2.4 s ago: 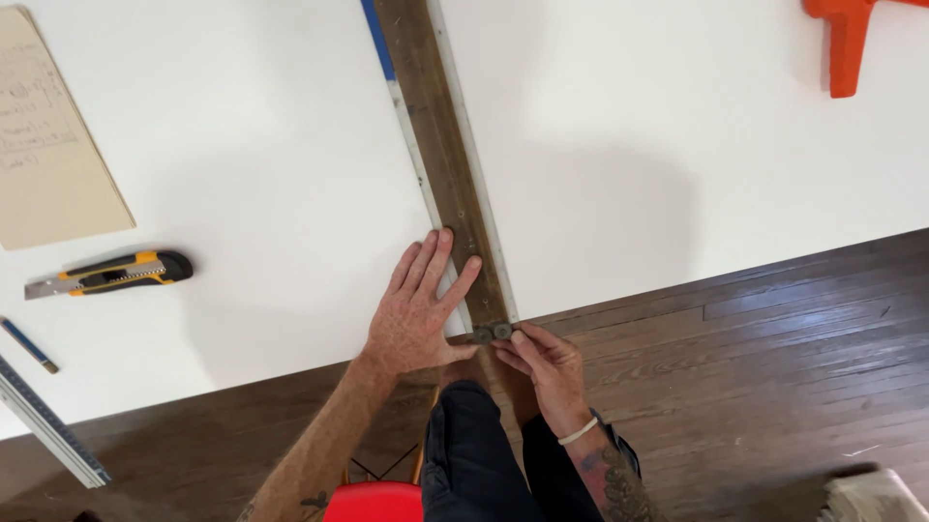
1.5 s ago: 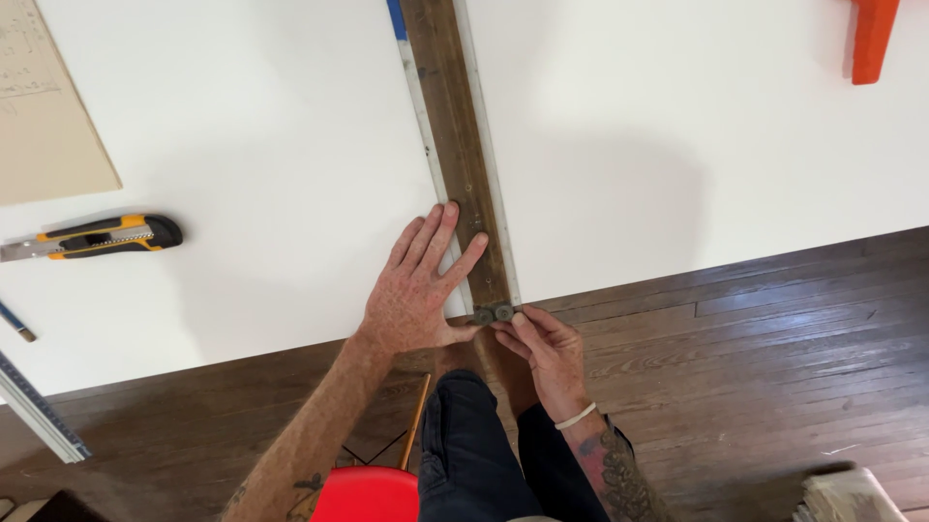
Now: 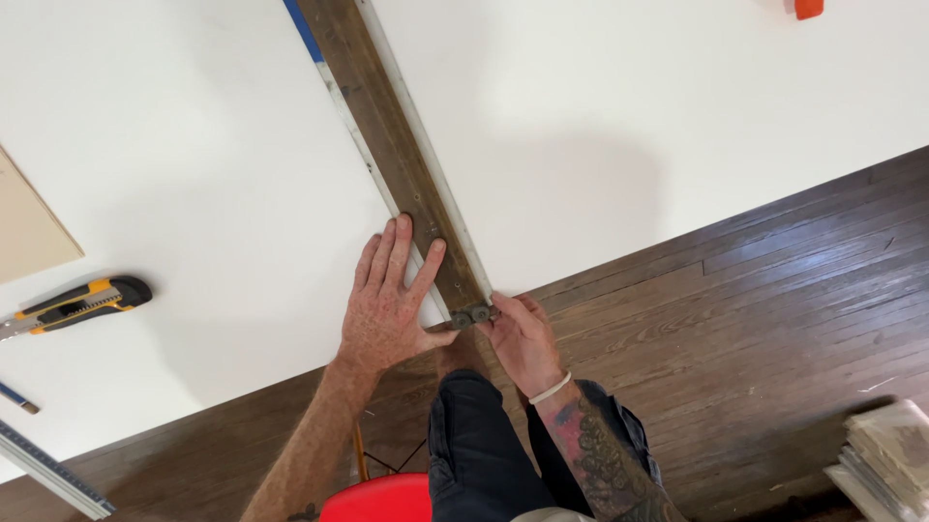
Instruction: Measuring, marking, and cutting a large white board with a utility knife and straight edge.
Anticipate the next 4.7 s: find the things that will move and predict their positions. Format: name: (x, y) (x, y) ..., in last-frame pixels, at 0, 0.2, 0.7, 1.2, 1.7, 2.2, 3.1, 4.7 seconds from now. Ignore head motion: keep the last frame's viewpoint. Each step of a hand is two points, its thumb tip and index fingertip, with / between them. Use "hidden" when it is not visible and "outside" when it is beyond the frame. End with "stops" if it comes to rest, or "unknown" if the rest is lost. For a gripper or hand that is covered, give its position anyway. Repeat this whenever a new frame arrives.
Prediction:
orange spring clamp: (809, 7) (809, 7) (809, 7) (809, 7) (809, 7) (809, 7) (809, 7) (644, 475)
left hand: (459, 326)/(449, 242) (460, 326)/(449, 243) (457, 326)/(449, 244) (458, 319)/(447, 243) (462, 320)/(448, 243) (462, 318)/(448, 243) (459, 324)/(448, 246) (443, 286)/(419, 212)
right hand: (498, 300)/(498, 301) (497, 302)/(493, 296) (498, 300)/(489, 290) (508, 301)/(502, 296) (502, 304)/(499, 290) (504, 304)/(498, 291) (495, 313)/(493, 312) (618, 474)/(654, 441)

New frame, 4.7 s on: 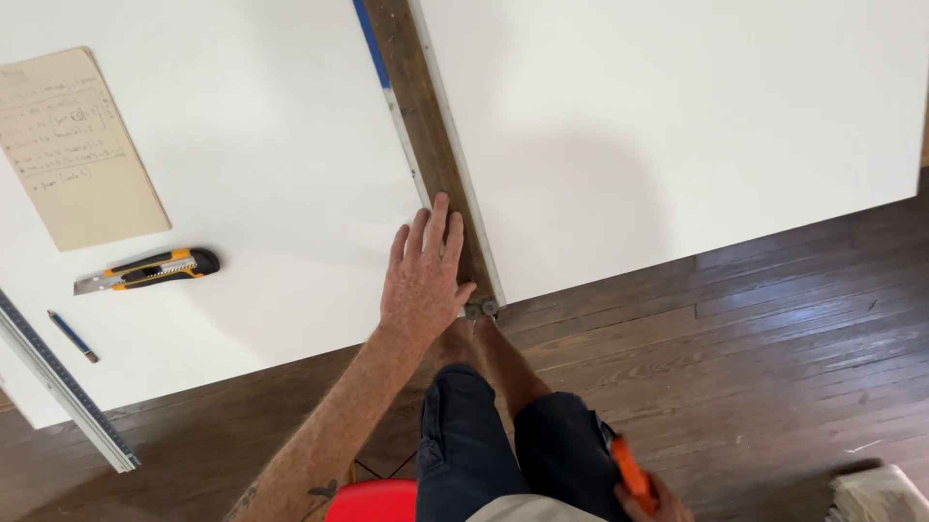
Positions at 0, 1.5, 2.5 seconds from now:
orange spring clamp: (633, 473) (480, 313) (488, 329)
left hand: (470, 287)/(458, 219) (457, 267)/(458, 218) (458, 269)/(459, 219)
right hand: (608, 484)/(643, 459) (460, 324)/(488, 339) (478, 295)/(484, 276)

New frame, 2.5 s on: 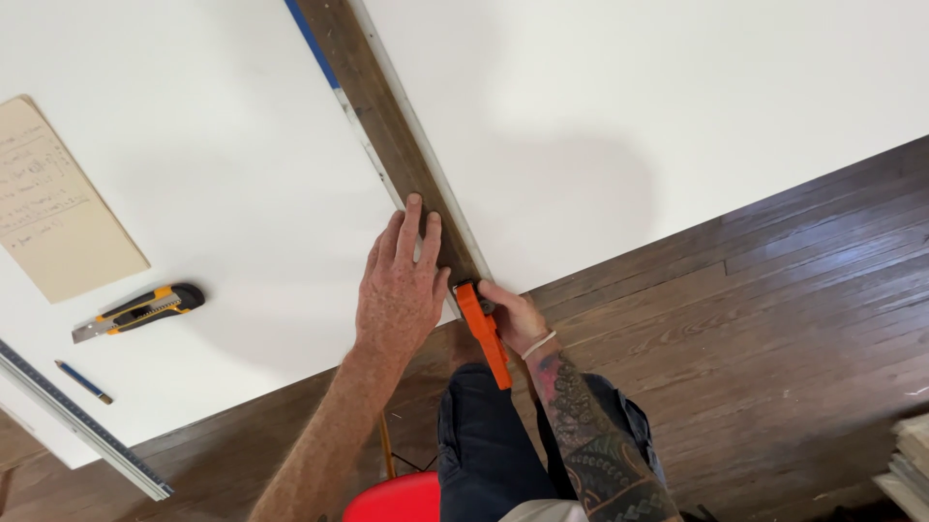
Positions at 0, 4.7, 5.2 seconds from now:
orange spring clamp: (482, 332) (506, 278) (506, 278)
left hand: (444, 270)/(435, 219) outside outside

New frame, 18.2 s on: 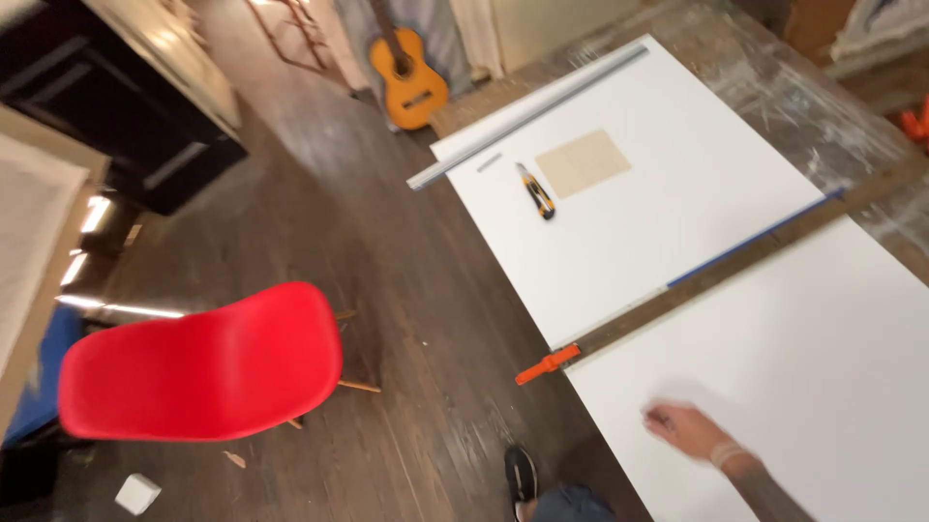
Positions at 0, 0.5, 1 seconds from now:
right hand: (646, 424)/(645, 417) (522, 246)/(541, 234) (526, 213)/(529, 205)

